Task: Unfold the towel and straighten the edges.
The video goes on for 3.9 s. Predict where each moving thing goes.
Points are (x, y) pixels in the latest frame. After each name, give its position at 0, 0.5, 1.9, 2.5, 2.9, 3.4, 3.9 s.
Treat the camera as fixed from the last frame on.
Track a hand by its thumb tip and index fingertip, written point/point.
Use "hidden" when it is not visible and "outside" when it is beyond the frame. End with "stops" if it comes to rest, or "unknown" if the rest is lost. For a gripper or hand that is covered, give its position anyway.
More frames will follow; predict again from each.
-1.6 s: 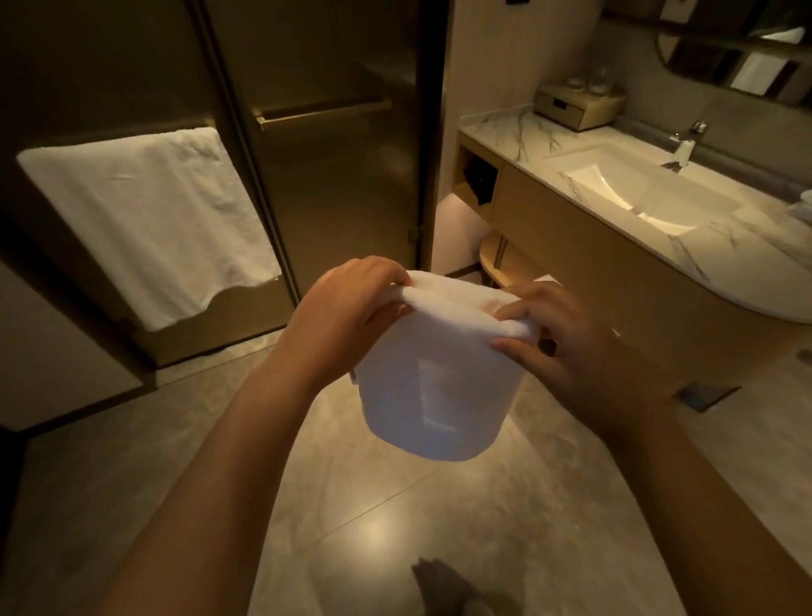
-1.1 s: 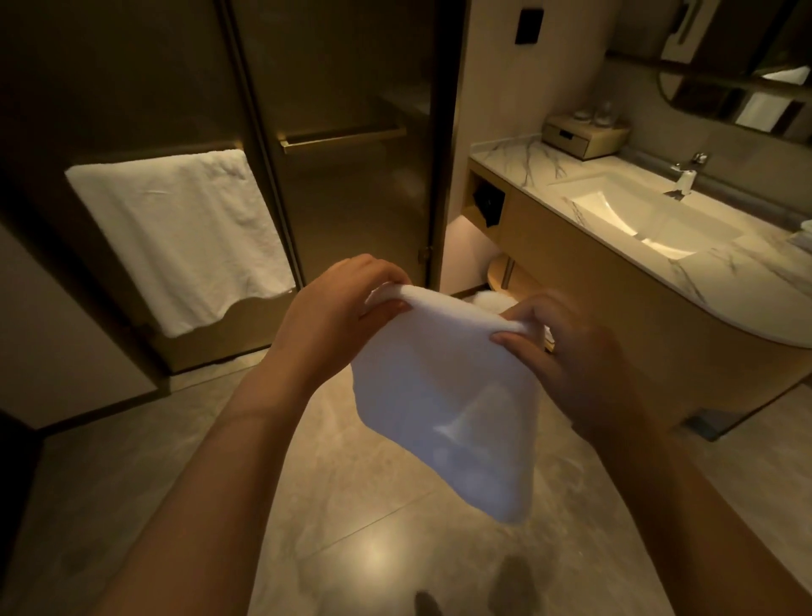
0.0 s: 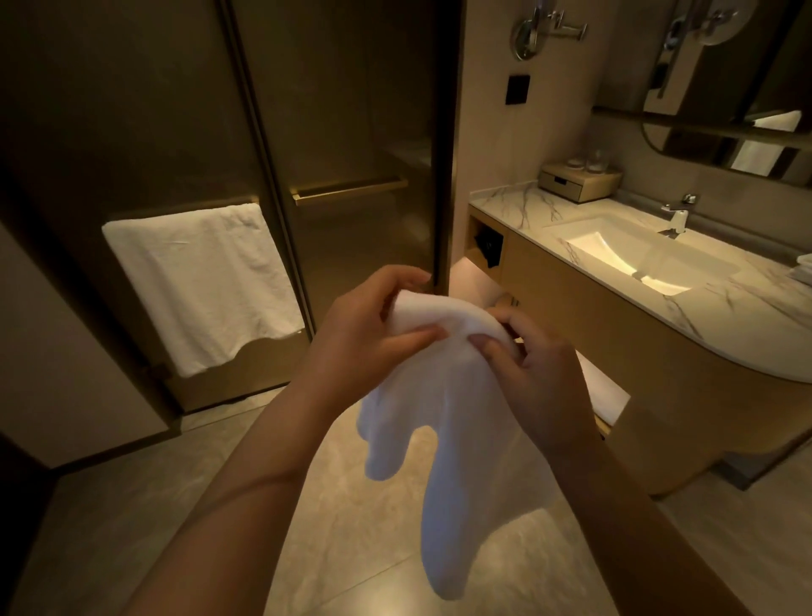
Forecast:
white towel: (463, 419) (457, 402) (470, 382) (460, 372) (462, 365) (455, 373) (423, 391)
left hand: (444, 327)/(432, 278) (460, 311)/(455, 269) (437, 315)/(426, 305) (427, 310)/(415, 303) (433, 302)/(425, 290) (443, 305)/(439, 287) (439, 306)/(431, 288)
right hand: (474, 333)/(476, 314) (489, 311)/(489, 294) (498, 311)/(497, 283) (483, 307)/(477, 286) (484, 299)/(472, 281) (459, 305)/(452, 293) (441, 319)/(439, 304)

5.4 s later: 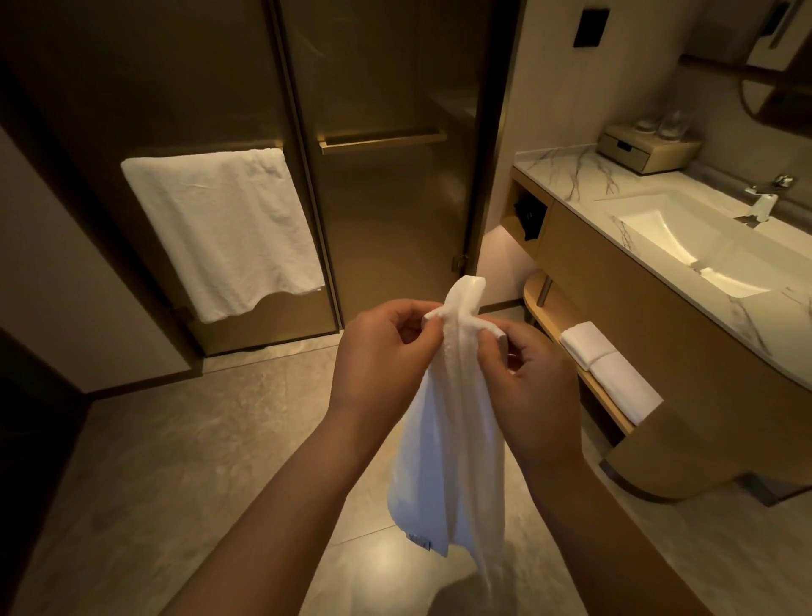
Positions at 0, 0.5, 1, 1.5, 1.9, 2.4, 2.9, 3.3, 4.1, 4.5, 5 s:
white towel: (450, 432) (463, 414) (466, 404) (440, 414) (397, 449) (398, 462) (413, 457) (400, 453) (430, 406) (401, 441) (423, 409)
left hand: (439, 314)/(445, 303) (383, 297)/(396, 296) (350, 294)/(363, 292) (374, 287)/(387, 288) (427, 320)/(428, 318) (399, 318)/(411, 307) (433, 324)/(440, 320) (427, 352)/(422, 356) (419, 331)/(418, 326) (428, 323)/(431, 317) (438, 360)/(432, 344)
right hand: (479, 329)/(474, 323) (569, 333)/(560, 318) (629, 341)/(625, 329) (597, 375)/(594, 362) (447, 343)/(443, 319) (409, 325)/(410, 329) (444, 304)/(438, 297) (465, 281)/(458, 274) (524, 286)/(522, 273) (421, 357)/(438, 310) (478, 291)/(465, 279)

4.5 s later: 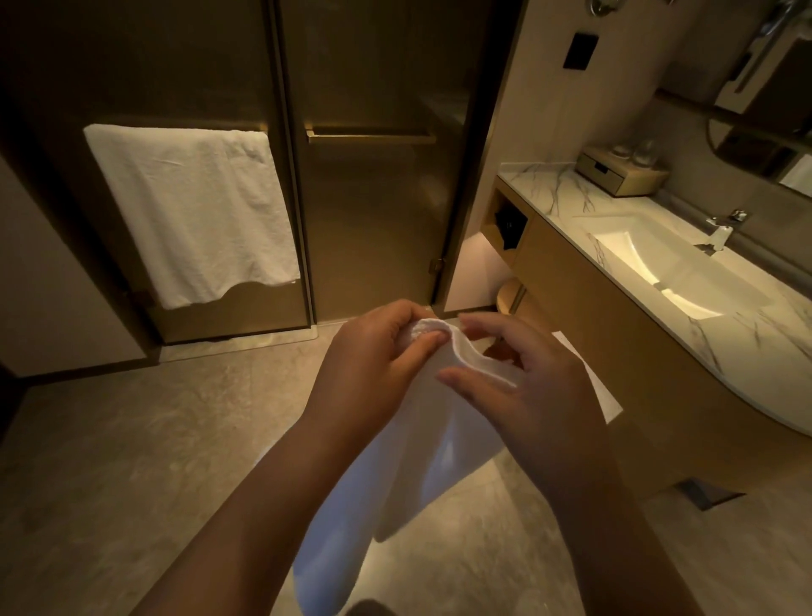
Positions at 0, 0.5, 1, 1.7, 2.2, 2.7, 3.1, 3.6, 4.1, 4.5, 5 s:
white towel: (412, 451) (434, 419) (458, 400) (411, 440) (456, 405) (430, 451) (463, 411) (425, 417) (399, 450) (413, 438) (406, 460)
left hand: (442, 330)/(444, 325) (451, 369)/(443, 352) (442, 365)/(437, 356) (424, 373)/(418, 364) (433, 362)/(438, 343) (441, 368)/(449, 338) (403, 376)/(411, 343) (432, 349)/(437, 324) (423, 350)/(419, 326) (442, 364)/(440, 336) (430, 395)/(463, 343)
right hand: (441, 366)/(454, 319) (498, 303)/(484, 289) (584, 290)/(573, 280) (467, 332)/(454, 328) (535, 311)/(534, 284) (456, 353)/(444, 343) (503, 325)/(490, 308) (474, 347)/(472, 324) (446, 332)/(434, 324) (446, 333)/(461, 330) (475, 347)/(481, 340)

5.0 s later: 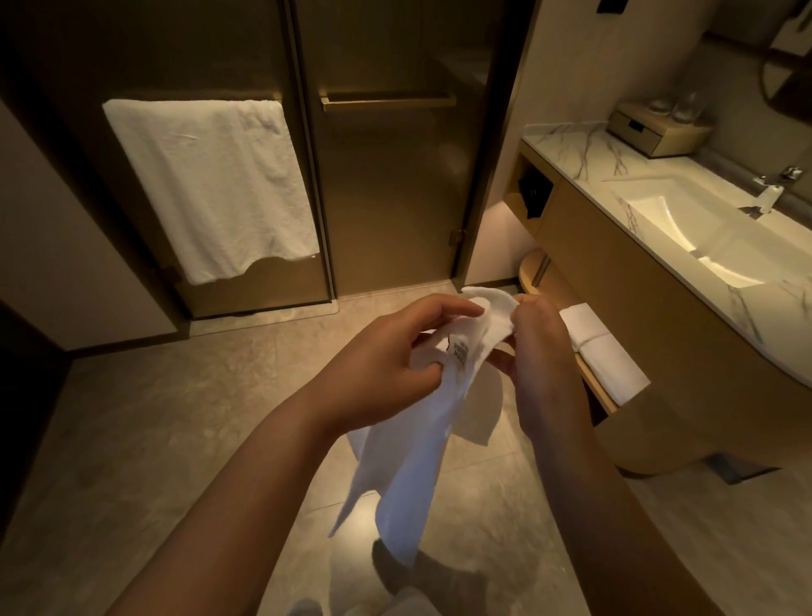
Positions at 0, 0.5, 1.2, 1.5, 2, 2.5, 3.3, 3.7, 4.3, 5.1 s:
white towel: (425, 425) (448, 415) (436, 442) (445, 438) (473, 432) (495, 445) (471, 307) (486, 259) (499, 241) (432, 184)
left hand: (448, 361)/(483, 307) (449, 322)/(451, 317) (452, 312)/(455, 314) (408, 298)/(403, 326) (366, 312)/(368, 334) (390, 333)/(397, 342) (412, 239)/(416, 245) (435, 219)/(439, 222) (444, 199)/(445, 204) (393, 169)/(394, 171)
right hand: (496, 313)/(502, 305) (498, 299)/(494, 306) (474, 316)/(474, 315) (518, 323)/(511, 314) (608, 357)/(614, 352) (604, 377)/(603, 372) (537, 260)/(537, 262) (541, 241)/(537, 243) (530, 205)/(525, 210) (464, 166)/(464, 168)

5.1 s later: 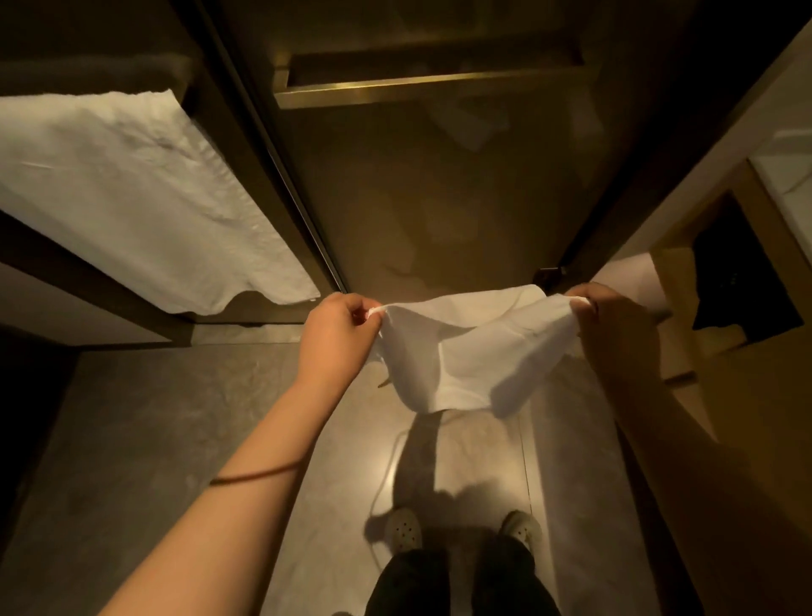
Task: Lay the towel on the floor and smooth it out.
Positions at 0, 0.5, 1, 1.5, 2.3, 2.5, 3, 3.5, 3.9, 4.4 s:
white towel: (469, 349) (456, 320) (444, 376) (443, 383) (441, 381) (443, 380) (442, 379) (435, 391) (430, 397) (438, 396)
left hand: (377, 310)/(382, 311) (387, 298)/(389, 298) (395, 367)/(396, 365) (402, 387)/(403, 386) (421, 382)/(418, 370) (427, 384)/(419, 371) (420, 378)/(417, 375) (402, 391)/(402, 389) (395, 408)/(395, 404) (433, 402)/(438, 385)
right hand: (567, 301)/(566, 296) (519, 300)/(518, 292) (486, 367)/(480, 367) (467, 389)/(463, 389) (476, 373)/(477, 369) (476, 373)/(476, 371) (475, 377)/(474, 376) (461, 393)/(459, 391) (450, 416)/(449, 411) (464, 401)/(461, 395)

